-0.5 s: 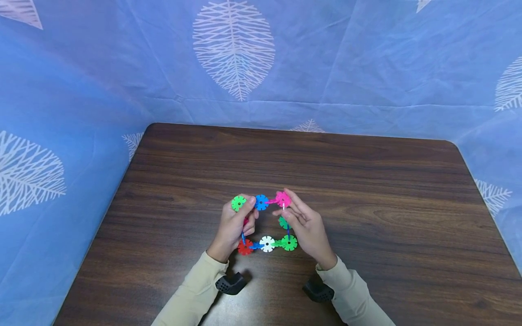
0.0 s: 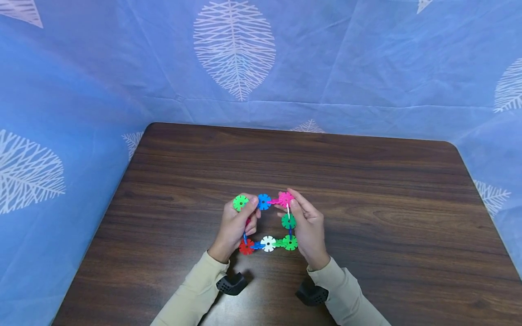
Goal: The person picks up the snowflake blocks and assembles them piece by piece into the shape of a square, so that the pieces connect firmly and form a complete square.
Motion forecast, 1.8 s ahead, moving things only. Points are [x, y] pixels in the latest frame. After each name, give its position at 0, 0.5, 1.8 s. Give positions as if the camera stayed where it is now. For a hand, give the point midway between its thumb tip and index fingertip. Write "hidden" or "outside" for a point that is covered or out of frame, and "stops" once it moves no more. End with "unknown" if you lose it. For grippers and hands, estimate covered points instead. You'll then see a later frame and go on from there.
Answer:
square of colorful snowflake blocks: [266, 223] [266, 223] [281, 224]
right hand: [295, 194] [295, 195] [309, 204]

